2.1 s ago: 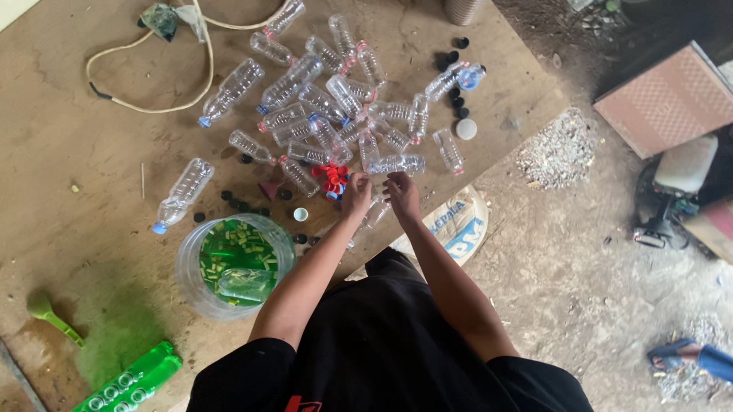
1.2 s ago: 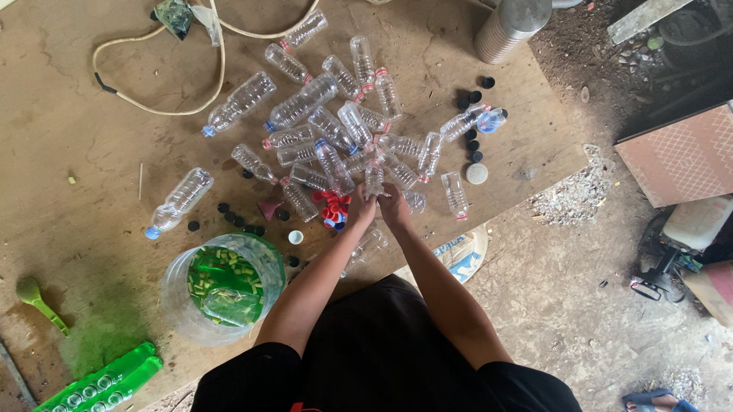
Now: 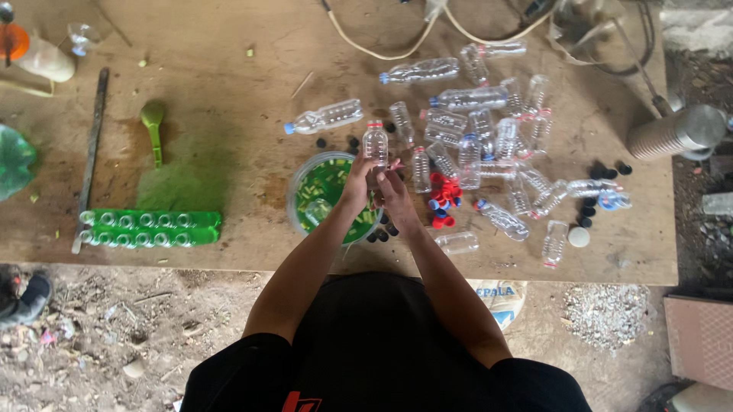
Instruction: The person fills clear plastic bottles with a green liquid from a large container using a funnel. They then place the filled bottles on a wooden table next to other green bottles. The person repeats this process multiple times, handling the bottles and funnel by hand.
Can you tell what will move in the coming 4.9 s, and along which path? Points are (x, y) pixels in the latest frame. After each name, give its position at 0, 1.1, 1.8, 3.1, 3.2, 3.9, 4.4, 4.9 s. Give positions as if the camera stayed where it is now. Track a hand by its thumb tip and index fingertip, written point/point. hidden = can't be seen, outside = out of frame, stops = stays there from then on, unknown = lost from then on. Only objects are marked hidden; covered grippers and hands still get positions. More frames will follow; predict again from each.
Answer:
small clear plastic bottle: (376, 145) (325, 164) (366, 159) (324, 183) (323, 184) (324, 189) (318, 188) (313, 188)
maroon funnel: (395, 165) (395, 165) (385, 173) (338, 166) (335, 170) (331, 174) (327, 175) (321, 176)
clear cut-bottle scoop: (318, 212) (318, 212) (318, 212) (318, 212) (318, 212) (345, 215) (360, 208) (356, 191)
left hand: (374, 159)/(380, 142) (328, 149)/(330, 154) (380, 153)/(377, 154) (338, 182)/(328, 164) (339, 184)/(330, 166) (338, 183)/(326, 168) (335, 182)/(319, 166) (331, 181)/(318, 166)
right hand: (380, 174)/(372, 175) (342, 182)/(341, 184) (389, 176)/(385, 165) (339, 165)/(341, 162) (337, 166)/(337, 163) (338, 213)/(349, 185) (362, 216)/(368, 184) (361, 171)/(363, 186)

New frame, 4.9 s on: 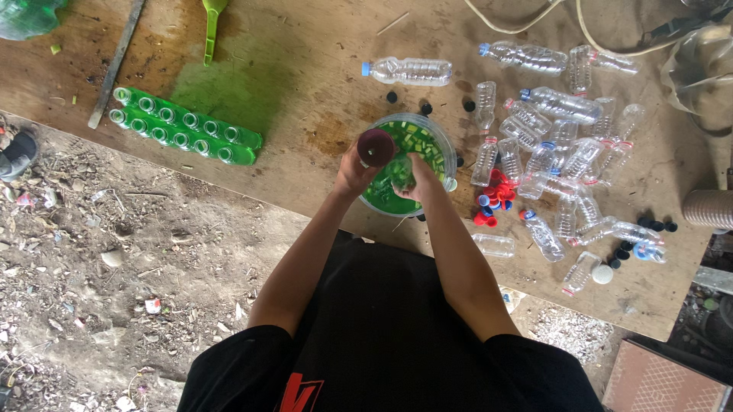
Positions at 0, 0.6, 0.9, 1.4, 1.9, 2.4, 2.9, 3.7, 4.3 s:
maroon funnel: (374, 148) (384, 156) (386, 158) (387, 159) (384, 157) stops
clear cut-bottle scoop: (401, 175) (429, 143) (438, 140) (432, 138) (430, 136) (437, 131) (437, 129) (440, 125) (426, 136)
left hand: (386, 161)/(379, 139) (398, 161)/(392, 147) (398, 164)/(395, 148) (402, 166)/(396, 147) (400, 162)/(393, 146) (397, 161)/(392, 146) stops
right hand: (409, 153)/(402, 166) (455, 123)/(427, 125) (465, 125)/(443, 119) (456, 125)/(439, 116) (458, 120)/(441, 113) (466, 114)/(448, 106) (468, 113)/(449, 105) (472, 109)/(451, 98) (451, 117)/(428, 116)

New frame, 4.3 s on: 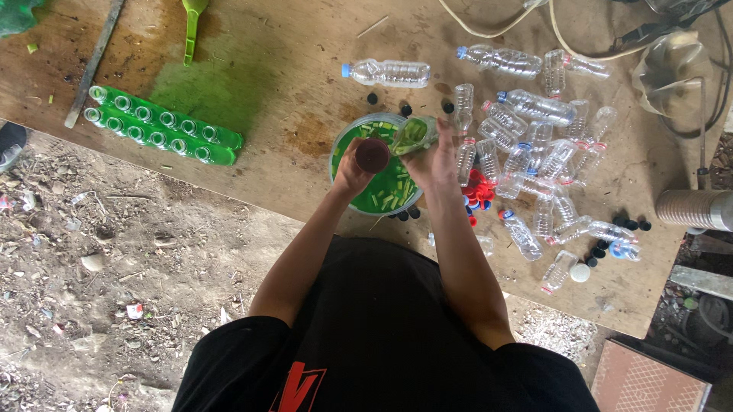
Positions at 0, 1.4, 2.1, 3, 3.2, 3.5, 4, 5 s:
clear cut-bottle scoop: (413, 136) (385, 171) (410, 159) (406, 156) (408, 155) (407, 153) (404, 153) (400, 155)
left hand: (381, 162)/(380, 149) (375, 159)/(362, 143) (377, 159)/(367, 145) stops
right hand: (438, 119)/(416, 119) (376, 189)/(382, 158) (402, 168)/(412, 143) (400, 157)/(405, 154) (402, 156)/(407, 154) (401, 155)/(409, 151) (401, 156)/(408, 152) (397, 159)/(404, 151)

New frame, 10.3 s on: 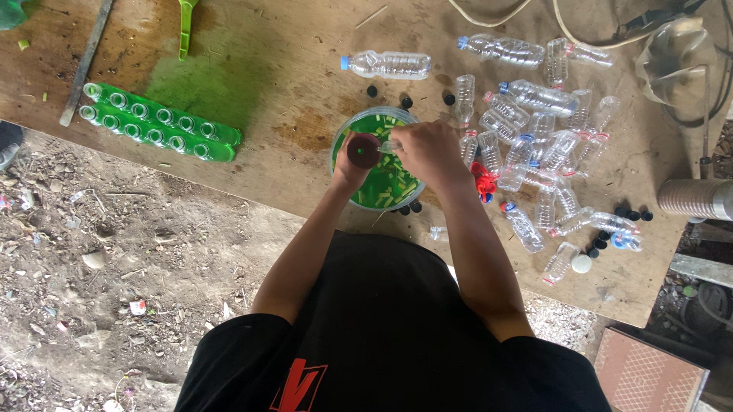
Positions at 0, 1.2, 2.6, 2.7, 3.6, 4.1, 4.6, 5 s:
maroon funnel: (364, 150) (365, 152) (364, 152) (361, 149) (347, 129) (342, 129) (347, 134) (367, 148)
clear cut-bottle scoop: (393, 147) (388, 147) (403, 147) (406, 145) (384, 169) (381, 175) (397, 157) (403, 147)
left hand: (380, 156)/(370, 141) (380, 157)/(372, 142) (376, 156)/(370, 142) (376, 155)/(368, 140) (363, 143)/(359, 125) (357, 147)/(353, 127) (362, 151)/(361, 133) (381, 158)/(374, 139)
right hand: (398, 147)/(398, 145) (394, 145)/(396, 147) (392, 154)/(400, 136) (392, 153)/(404, 131) (380, 177)/(388, 159) (381, 184)/(373, 169) (389, 160)/(395, 148) (401, 148)/(407, 135)

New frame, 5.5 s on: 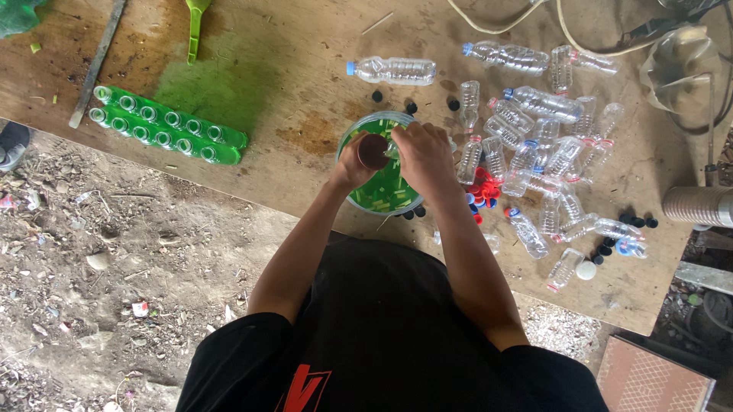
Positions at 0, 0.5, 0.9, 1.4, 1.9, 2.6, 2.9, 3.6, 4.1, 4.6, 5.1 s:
small clear plastic bottle: hidden hidden hidden (364, 150) (363, 151) (318, 145) (252, 164) (235, 179) (239, 175) (238, 167) (231, 172)
maroon funnel: (373, 151) (364, 143) (368, 149) (401, 136) (390, 150) stops
clear cut-bottle scoop: (395, 147) (404, 158) (372, 185) (372, 185) (372, 185) (372, 185) (372, 185) (372, 185) (372, 185) (372, 185) hidden
left hand: (389, 161)/(380, 141) (377, 156)/(370, 137) (382, 161)/(376, 143) (372, 157)/(366, 142) (370, 158)/(366, 145) (336, 145)/(324, 123) (277, 164)/(262, 138) (259, 184)/(237, 171) (263, 181)/(243, 169) (265, 182)/(263, 181) (302, 141)/(303, 135)
right hand: (400, 145)/(395, 134) (400, 157)/(413, 145) (391, 156)/(389, 146) (411, 140)/(411, 139) (393, 166)/(394, 154) (331, 157)/(328, 128) (274, 167)/(265, 136) (251, 183)/(239, 162) (256, 180)/(247, 158) (258, 175)/(249, 146) (305, 145)/(300, 120)

